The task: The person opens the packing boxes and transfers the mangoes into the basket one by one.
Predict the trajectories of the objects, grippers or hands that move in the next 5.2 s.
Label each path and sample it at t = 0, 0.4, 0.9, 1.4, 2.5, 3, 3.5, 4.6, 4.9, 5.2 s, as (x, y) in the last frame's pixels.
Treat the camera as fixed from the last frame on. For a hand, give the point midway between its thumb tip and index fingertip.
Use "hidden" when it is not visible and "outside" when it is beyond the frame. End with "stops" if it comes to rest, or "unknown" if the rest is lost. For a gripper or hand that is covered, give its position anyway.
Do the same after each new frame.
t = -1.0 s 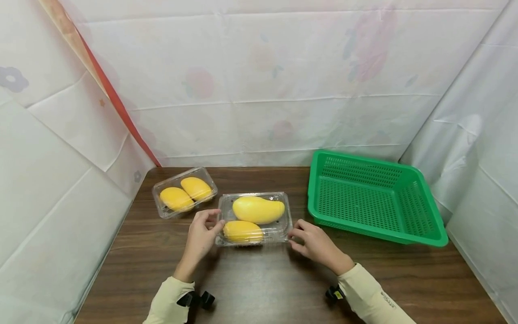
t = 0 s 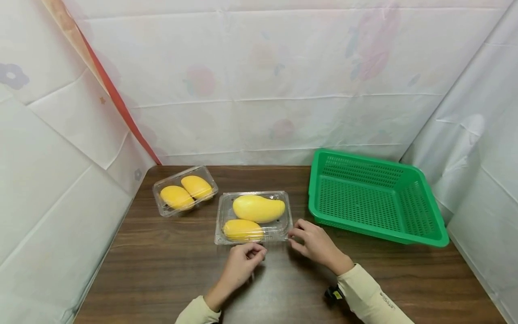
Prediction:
left hand: (258, 253) (270, 251) (269, 243) (270, 243) (271, 243) (272, 243) (273, 245) stops

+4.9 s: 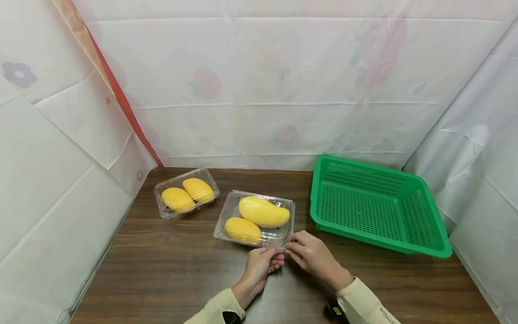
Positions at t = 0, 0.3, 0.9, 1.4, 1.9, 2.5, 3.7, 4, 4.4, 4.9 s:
left hand: (276, 251) (276, 251) (274, 252) (263, 243) (246, 238) (229, 230) (223, 229) (222, 232) (221, 234) (222, 237)
right hand: (280, 251) (282, 248) (280, 242) (280, 244) (280, 245) (281, 244) (283, 245) stops

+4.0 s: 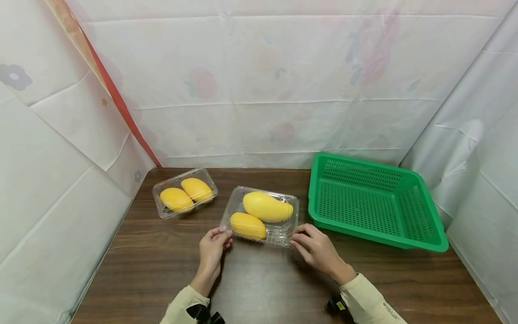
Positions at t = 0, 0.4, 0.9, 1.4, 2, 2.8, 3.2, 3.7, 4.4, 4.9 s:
left hand: (222, 231) (221, 234) (221, 236) (222, 238) (223, 241) stops
right hand: (284, 243) (285, 243) (286, 240) (279, 241) (259, 241) (236, 237) (231, 235) (232, 233) (232, 235) (234, 222)

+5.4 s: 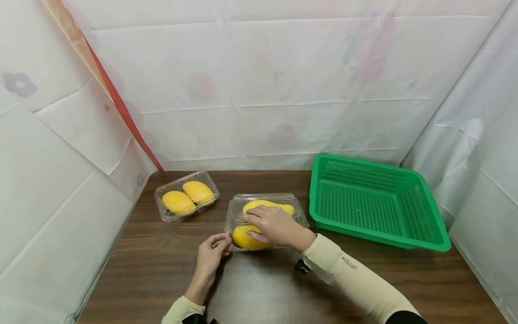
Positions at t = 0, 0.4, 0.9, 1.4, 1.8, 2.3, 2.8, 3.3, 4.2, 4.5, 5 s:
right hand: (237, 227) (251, 211) (264, 199) (278, 185) (284, 178) (289, 167) (288, 175) (282, 187) (280, 202) (279, 209) (281, 224)

